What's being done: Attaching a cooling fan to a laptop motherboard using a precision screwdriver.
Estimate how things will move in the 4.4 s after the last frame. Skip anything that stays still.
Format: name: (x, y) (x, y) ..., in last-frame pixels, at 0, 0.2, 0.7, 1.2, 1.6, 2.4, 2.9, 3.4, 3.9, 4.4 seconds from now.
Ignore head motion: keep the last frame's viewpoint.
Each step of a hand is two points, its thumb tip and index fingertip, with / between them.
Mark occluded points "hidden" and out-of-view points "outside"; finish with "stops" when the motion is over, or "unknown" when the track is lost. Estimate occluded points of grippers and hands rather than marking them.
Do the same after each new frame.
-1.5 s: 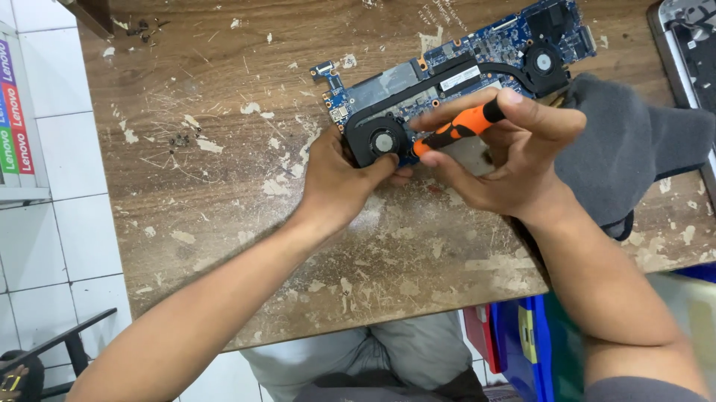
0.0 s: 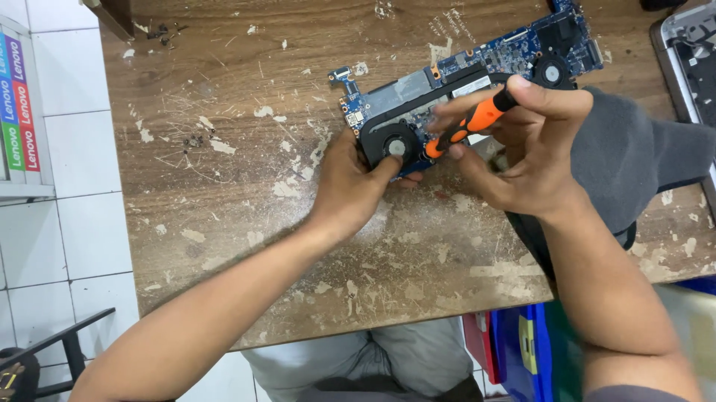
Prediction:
orange and black precision screwdriver: (470, 122) (467, 122) (456, 136) (446, 148) (447, 140) (446, 141) (444, 144) (447, 139) (446, 134) (449, 133)
right hand: (453, 144)/(513, 93) (447, 150)/(508, 92) (445, 156)/(493, 119) (434, 163)/(479, 133) (444, 157)/(479, 126) (442, 159)/(480, 127) (430, 163)/(478, 128) (422, 162)/(481, 119) (424, 163)/(479, 113) (433, 158)/(476, 115)

